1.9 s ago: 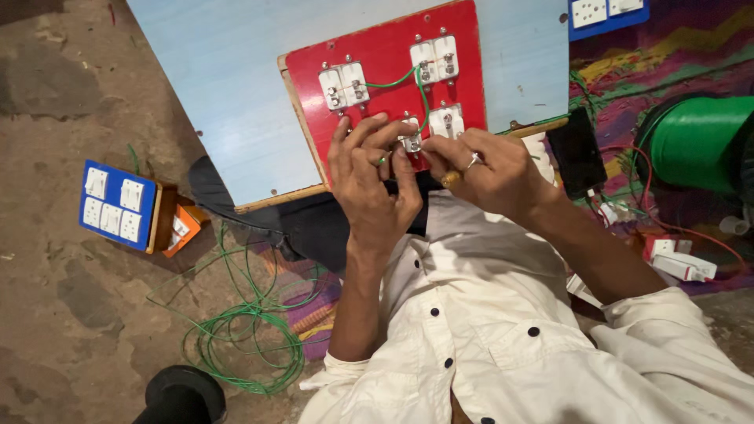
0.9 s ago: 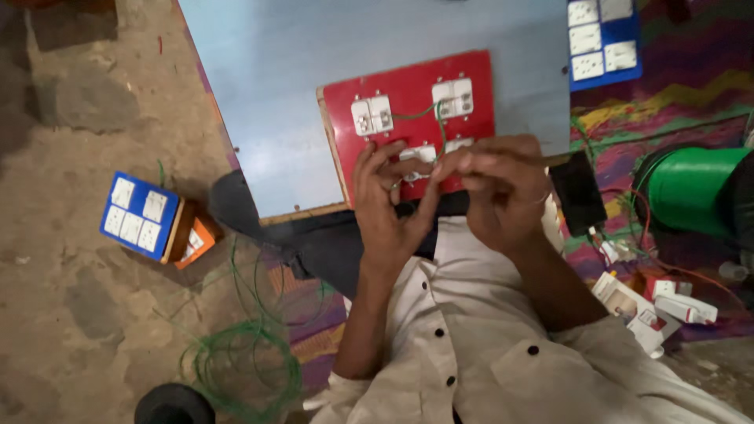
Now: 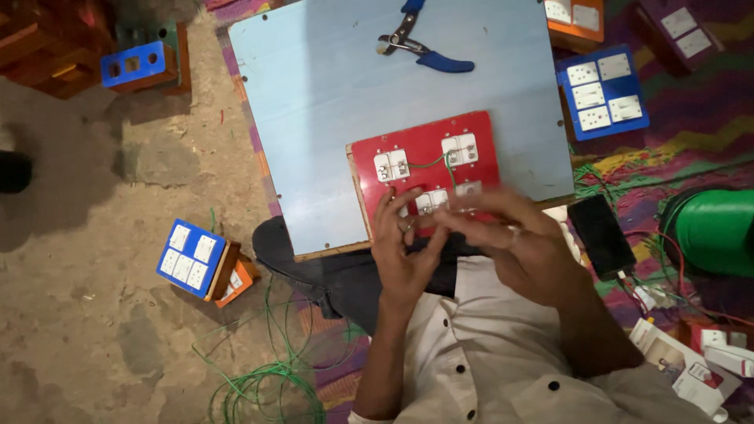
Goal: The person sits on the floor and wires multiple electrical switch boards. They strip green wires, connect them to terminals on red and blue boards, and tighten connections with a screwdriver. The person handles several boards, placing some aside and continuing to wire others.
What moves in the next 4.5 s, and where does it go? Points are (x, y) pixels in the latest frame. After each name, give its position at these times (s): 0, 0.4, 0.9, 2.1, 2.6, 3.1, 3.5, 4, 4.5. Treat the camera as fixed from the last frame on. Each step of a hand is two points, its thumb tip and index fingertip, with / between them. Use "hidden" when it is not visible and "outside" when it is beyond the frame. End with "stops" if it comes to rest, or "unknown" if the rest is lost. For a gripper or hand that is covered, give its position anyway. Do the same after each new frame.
left hand: (443, 221)/(415, 217) (448, 225)/(420, 225) (442, 220)/(402, 221) (414, 253)/(418, 238) (423, 242)/(417, 215) (432, 231)/(423, 209) (439, 227)/(416, 213) (452, 229)/(417, 216) (461, 224)/(431, 211)
right hand: (476, 236)/(443, 222) (443, 240)/(434, 234) (454, 226)/(467, 202) (438, 234)/(430, 232) (431, 243)/(427, 247) (445, 250)/(434, 242) (450, 235)/(421, 229) (439, 237)/(437, 217) (530, 211)/(517, 192)

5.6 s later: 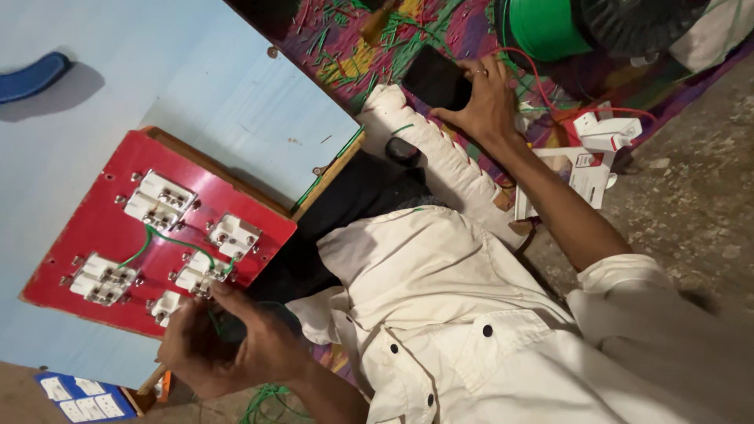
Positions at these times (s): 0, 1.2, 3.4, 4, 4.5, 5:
blue-handled wire stripper: (28, 79) (28, 79) hidden (309, 294) (325, 282) (339, 250)
short green wire piece: (217, 320) (255, 299) (209, 310) (217, 368) (239, 338) (187, 384)
left hand: (210, 282)/(199, 308) (195, 306)/(190, 292) (205, 341)/(177, 326) (221, 339)/(175, 374) (264, 345)/(236, 353) (195, 346)/(200, 392)
right hand: (435, 112)/(460, 67) (436, 116)/(466, 71) (175, 229)/(157, 178) (268, 343)/(269, 313) (293, 324)/(269, 301) (276, 307)/(246, 285)

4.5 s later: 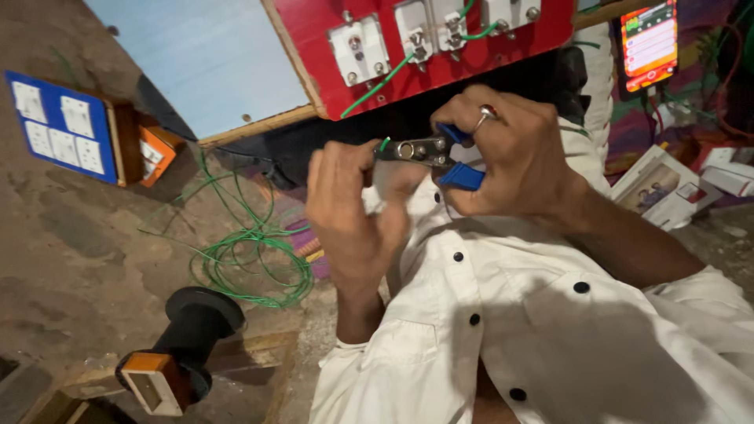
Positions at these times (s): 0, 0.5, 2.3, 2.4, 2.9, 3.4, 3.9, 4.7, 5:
screwdriver with amber handle: hidden hidden outside outside (426, 132) (403, 123) (439, 36) (334, 177) (366, 164)
blue-handled wire stripper: (438, 154) (493, 129) hidden hidden hidden hidden hidden hidden hidden
short green wire piece: (382, 146) (336, 153) hidden hidden (320, 127) hidden hidden hidden hidden
left hand: (396, 171)/(375, 158) (375, 115)/(345, 170) (369, 91)/(314, 119) (338, 93)/(305, 134) (360, 98)/(313, 127) (354, 92)/(315, 117) (363, 103)/(310, 117) (340, 110)/(327, 103) (361, 119)/(348, 79)
right hand: (439, 167)/(446, 125) (475, 132)/(500, 77) outside (519, 43)/outside (394, 93)/(390, 82) (387, 101)/(379, 79) (353, 97)/outside (370, 184)/(357, 205) (357, 212)/(332, 215)

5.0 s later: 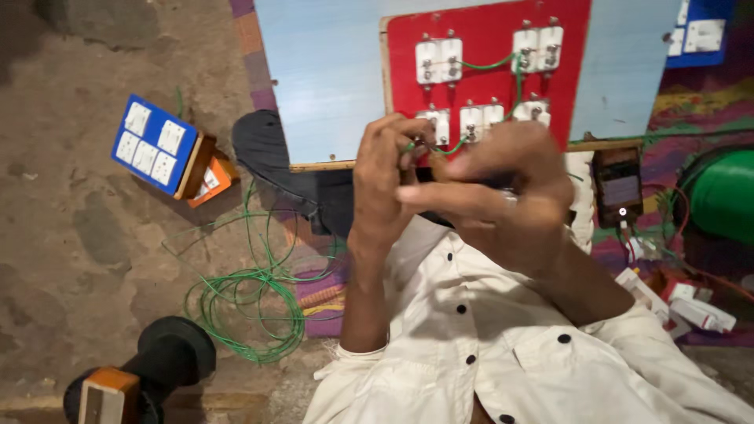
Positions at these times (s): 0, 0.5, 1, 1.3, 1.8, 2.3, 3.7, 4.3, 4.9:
screwdriver with amber handle: (443, 166) (422, 201) (586, 145) (588, 143) (584, 155) (588, 159) (577, 150) hidden hidden
short green wire piece: hidden hidden (517, 148) (514, 149) (507, 153) hidden (525, 141) (528, 165) (530, 187)
left hand: (416, 160)/(417, 130) (428, 163)/(411, 126) (542, 133)/(530, 115) (542, 139)/(531, 120) (538, 137)/(528, 121) (508, 155)/(507, 138) (522, 148)/(514, 137) (538, 156)/(552, 133) (545, 169)/(569, 124)
right hand: (418, 207)/(415, 193) (432, 194)/(433, 172) (625, 169)/(647, 145) (638, 165)/(667, 134) (612, 195)/(627, 157) (587, 181)/(595, 173) (614, 172)/(616, 175) (603, 182)/(631, 155) (632, 190)/(642, 163)

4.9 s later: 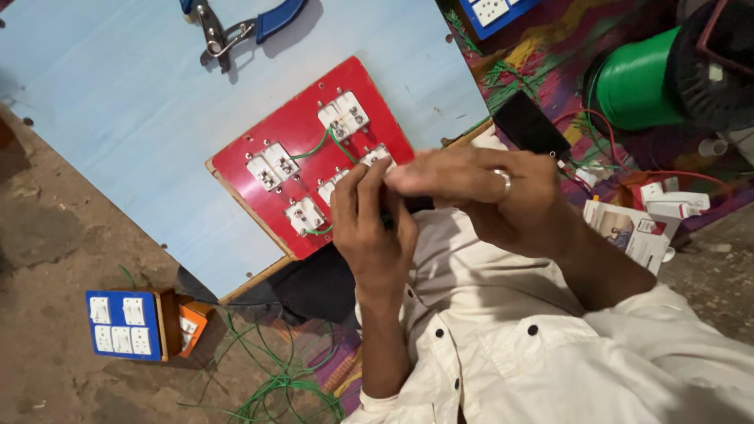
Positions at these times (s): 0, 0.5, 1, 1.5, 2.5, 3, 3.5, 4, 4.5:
screwdriver with amber handle: hidden (365, 45) (271, 93) stops
blue-handled wire stripper: (236, 29) (236, 29) (231, 5) (484, 118) (366, 204) (383, 205) (321, 259) stops
short green wire piece: (386, 219) (380, 217) (374, 214) (368, 212) (368, 253) (293, 261) (283, 248) (284, 253) (289, 264)
left hand: (396, 194)/(380, 158) (387, 167)/(375, 168) (396, 173)/(377, 175) (387, 247)/(368, 229) (363, 279)/(367, 266) (293, 281)/(282, 263) (286, 252)/(268, 245) (291, 255)/(271, 253) (295, 259)/(283, 262)
right hand: (435, 201)/(417, 185) (370, 60)/(394, 16) (265, 37)/outside (493, 130)/(467, 156) (368, 200)/(379, 173) (377, 202)/(392, 179) (324, 276)/(324, 263) (336, 275)/(332, 258) (332, 275)/(338, 255)

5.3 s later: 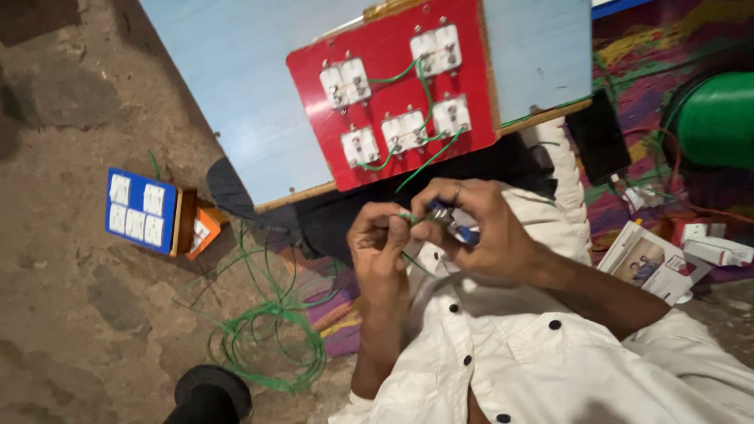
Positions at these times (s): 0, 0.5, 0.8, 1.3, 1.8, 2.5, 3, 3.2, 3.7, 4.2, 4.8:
blue-handled wire stripper: (450, 221) (485, 214) (421, 262) (421, 209) (432, 207) (460, 158) (466, 154) (456, 155) (480, 152) (477, 147) (490, 143)
short green wire piece: (408, 220) (391, 242) (352, 240) (275, 235) (234, 272) hidden hidden hidden hidden (427, 212) hidden
left hand: (401, 217)/(400, 216) (355, 257)/(348, 232) (397, 262)/(402, 229) (381, 209)/(368, 199) (371, 232)/(368, 213) (382, 202)/(359, 210) (384, 193)/(373, 202) (386, 203)/(363, 222) (401, 130)/(385, 136) (421, 134)/(381, 151) (462, 141)/(423, 162)
right hand: (415, 230)/(420, 217) (446, 205)/(453, 203) (429, 246)/(415, 228) (403, 231)/(394, 176) (420, 219)/(412, 171) (438, 179)/(437, 154) (436, 162)/(448, 131) (429, 162)/(443, 129) (442, 160)/(458, 117) (459, 174)/(468, 92) (471, 159)/(478, 136)

